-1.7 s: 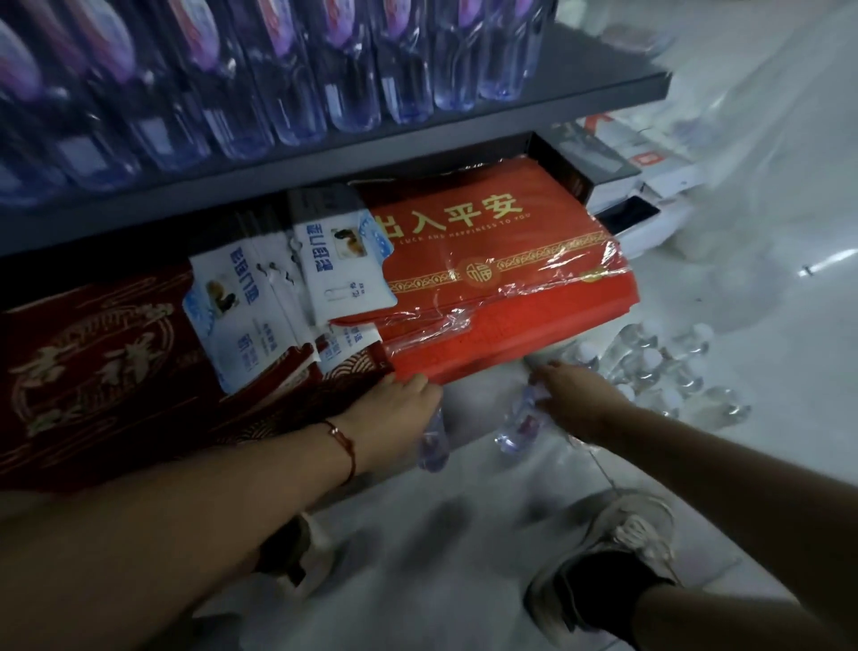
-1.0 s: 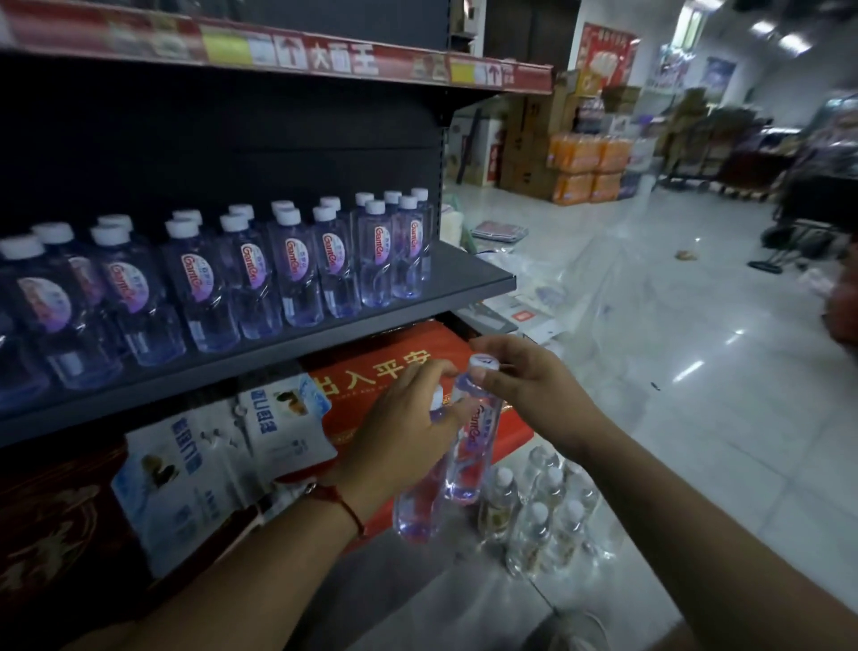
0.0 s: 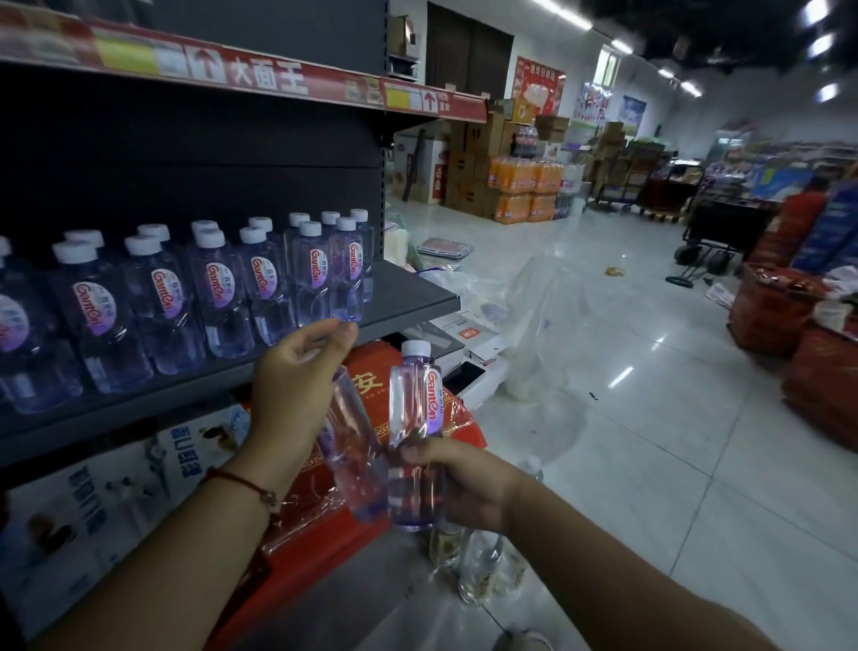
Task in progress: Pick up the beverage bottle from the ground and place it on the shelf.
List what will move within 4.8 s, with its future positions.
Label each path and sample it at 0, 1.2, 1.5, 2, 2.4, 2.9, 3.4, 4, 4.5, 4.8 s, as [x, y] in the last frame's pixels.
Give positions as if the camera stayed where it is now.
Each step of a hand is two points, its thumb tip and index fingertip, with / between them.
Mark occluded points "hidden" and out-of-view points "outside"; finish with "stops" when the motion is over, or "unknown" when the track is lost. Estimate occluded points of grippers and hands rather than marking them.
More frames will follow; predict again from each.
purple Ganten water bottle: [417, 436] [410, 323] [398, 267] [379, 265] stops
purple Ganten water bottle: [351, 440] [245, 336] [261, 325] [296, 317] [316, 329] [356, 359] [405, 350] [405, 266] [402, 259] [399, 266]
left hand: [348, 322]/[342, 318] [290, 354]/[258, 350] [299, 355]/[268, 333] [330, 346]/[297, 318] [348, 354]/[318, 328] [393, 388]/[370, 370] [397, 386]/[384, 339] [356, 368]/[333, 319] [385, 385]/[365, 338] [386, 429]/[378, 387]
right hand: [394, 465]/[375, 451] [381, 327]/[377, 329] [369, 293]/[385, 285] [369, 296]/[365, 285] [368, 298]/[389, 275] [373, 419]/[359, 374] [394, 400]/[393, 367] [392, 298]/[401, 278] [385, 285]/[400, 276] [408, 340]/[426, 311]

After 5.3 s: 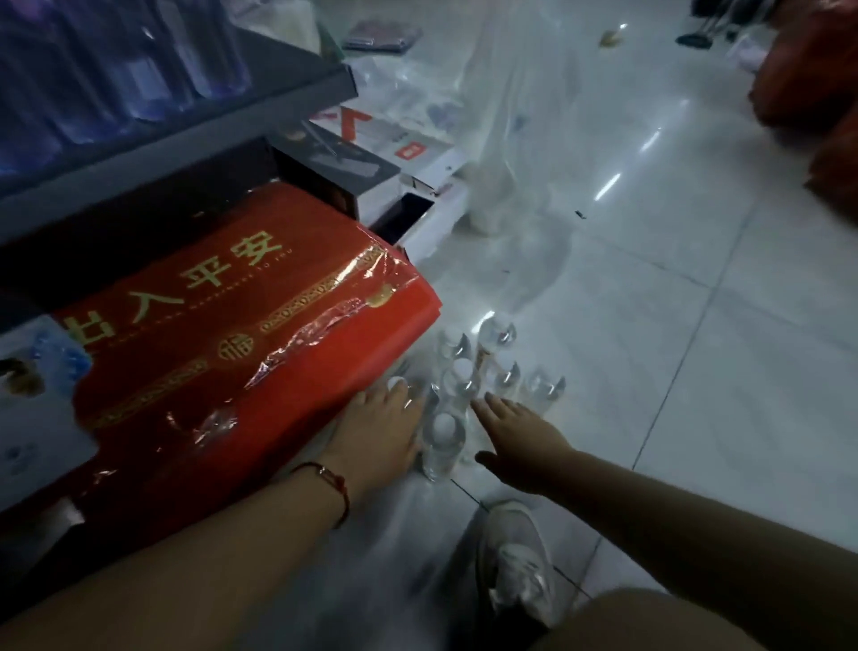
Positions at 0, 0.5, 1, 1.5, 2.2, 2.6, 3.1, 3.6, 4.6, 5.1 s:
clear honeysuckle water bottle: [441, 443] [445, 445] [326, 455] hidden hidden hidden hidden hidden hidden hidden
clear honeysuckle water bottle: [484, 426] [486, 427] [477, 451] hidden hidden hidden hidden hidden hidden hidden
left hand: [420, 437]/[424, 386] [467, 437]/[453, 433] [338, 388]/[320, 369] unknown
right hand: [474, 452]/[473, 389] [478, 425]/[488, 406] [433, 349]/[457, 332] unknown

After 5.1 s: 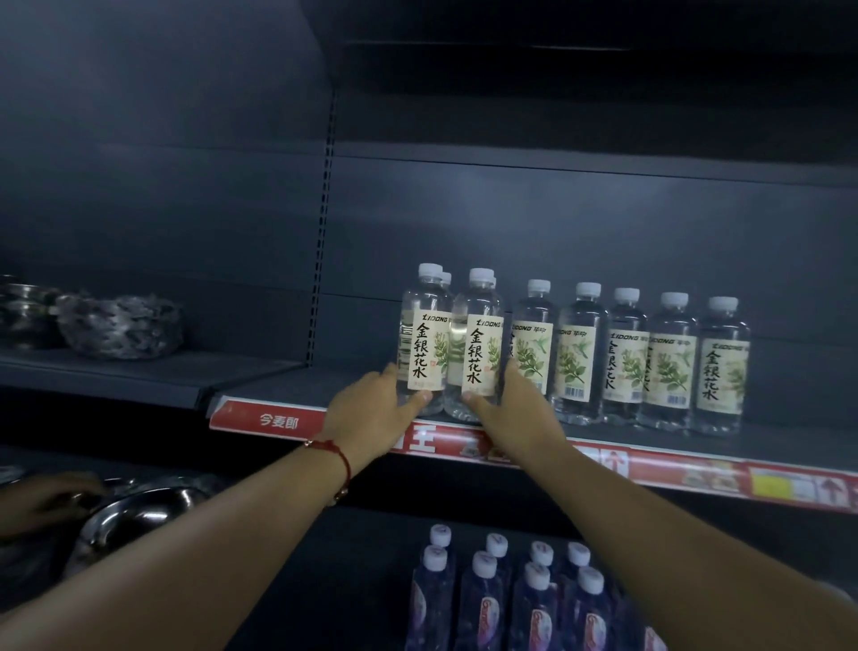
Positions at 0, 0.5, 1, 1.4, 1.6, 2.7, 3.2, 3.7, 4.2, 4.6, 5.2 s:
clear honeysuckle water bottle: [476, 346] [500, 345] stops
clear honeysuckle water bottle: hidden hidden hidden outside outside outside outside outside outside outside [531, 473]
clear honeysuckle water bottle: hidden hidden hidden outside outside outside outside outside outside outside [716, 515]
left hand: [429, 392]/[401, 368] [587, 583]/[557, 487] outside outside outside outside outside outside outside outside [591, 529]/[509, 409]
right hand: [454, 395]/[497, 377] [624, 602]/[636, 517] outside unknown

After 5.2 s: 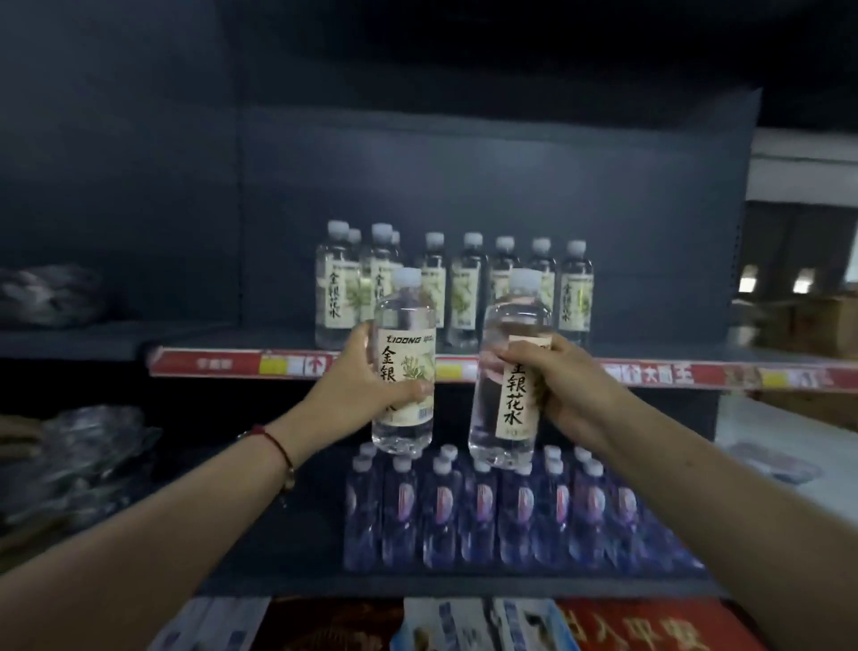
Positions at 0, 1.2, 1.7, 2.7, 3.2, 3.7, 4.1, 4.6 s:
clear honeysuckle water bottle: [404, 362] [368, 348] [369, 348] [477, 285] [469, 288] stops
clear honeysuckle water bottle: [511, 369] [426, 286] stops
left hand: [435, 386]/[390, 322] [396, 358]/[371, 311] [397, 355]/[369, 312] [433, 371]/[434, 339] [430, 386]/[422, 361] [432, 384]/[430, 346] [504, 417]/[488, 370] outside/[811, 574]
right hand: [493, 353]/[493, 342] [410, 313]/[425, 307] [404, 315]/[434, 304] [458, 333]/[486, 308] [443, 331]/[477, 306] [452, 330]/[489, 298] [543, 395]/[568, 351] outside

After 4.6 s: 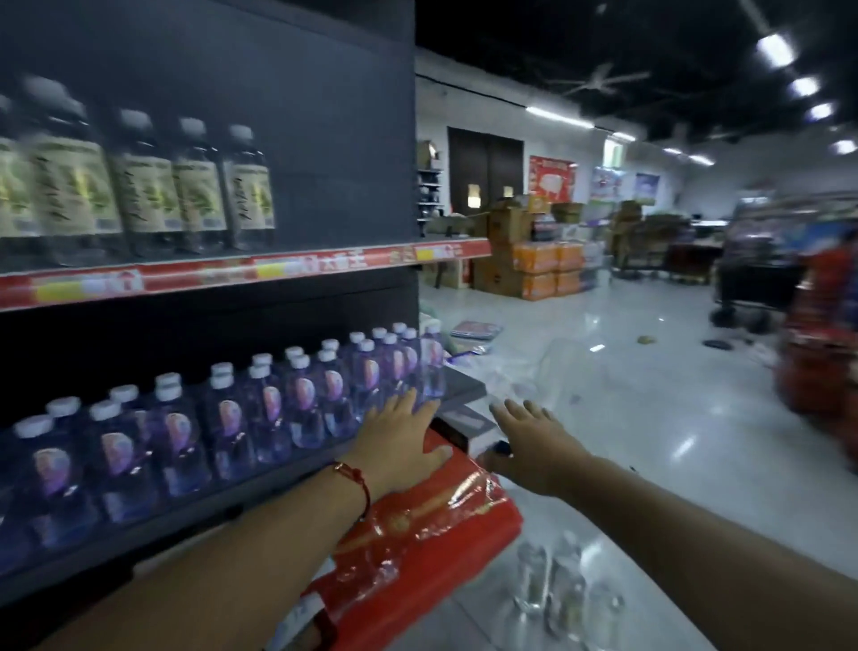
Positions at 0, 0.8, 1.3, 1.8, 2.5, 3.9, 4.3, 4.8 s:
clear honeysuckle water bottle: [567, 604] [567, 604] [573, 615] [534, 588] [394, 645] [208, 415] [95, 279] [72, 279]
clear honeysuckle water bottle: [603, 617] [603, 617] [611, 619] [600, 566] [454, 582] [296, 426] [219, 238] [154, 181]
left hand: [451, 444]/[435, 390] [577, 584]/[575, 555] [595, 595]/[580, 596] [561, 544]/[559, 538] [439, 556]/[438, 550] [229, 429]/[192, 407] [117, 294]/[41, 244] [88, 277]/[14, 239]
right hand: [476, 451]/[491, 396] [617, 603]/[627, 562] [612, 597]/[628, 597] [596, 506]/[613, 518] [414, 513]/[427, 514] [270, 438]/[265, 445] [174, 247]/[192, 249] [79, 178]/[177, 173]

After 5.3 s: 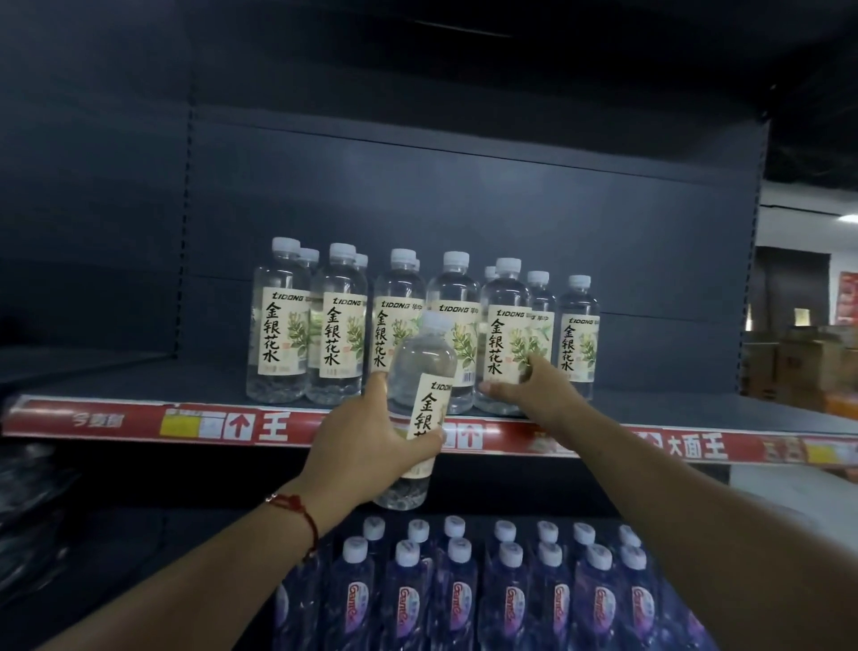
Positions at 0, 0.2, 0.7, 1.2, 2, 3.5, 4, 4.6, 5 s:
clear honeysuckle water bottle: [417, 412] [419, 414] [431, 405] [586, 366] [551, 338] hidden hidden hidden hidden
left hand: [446, 431]/[392, 369] [450, 436]/[393, 368] [459, 425]/[423, 392] [532, 438]/[526, 392] [494, 485]/[493, 444] outside outside outside outside
right hand: [476, 389]/[512, 365] [474, 386]/[511, 362] [429, 512]/[440, 406] [557, 447]/[576, 390] [519, 394]/[565, 356] outside outside outside outside

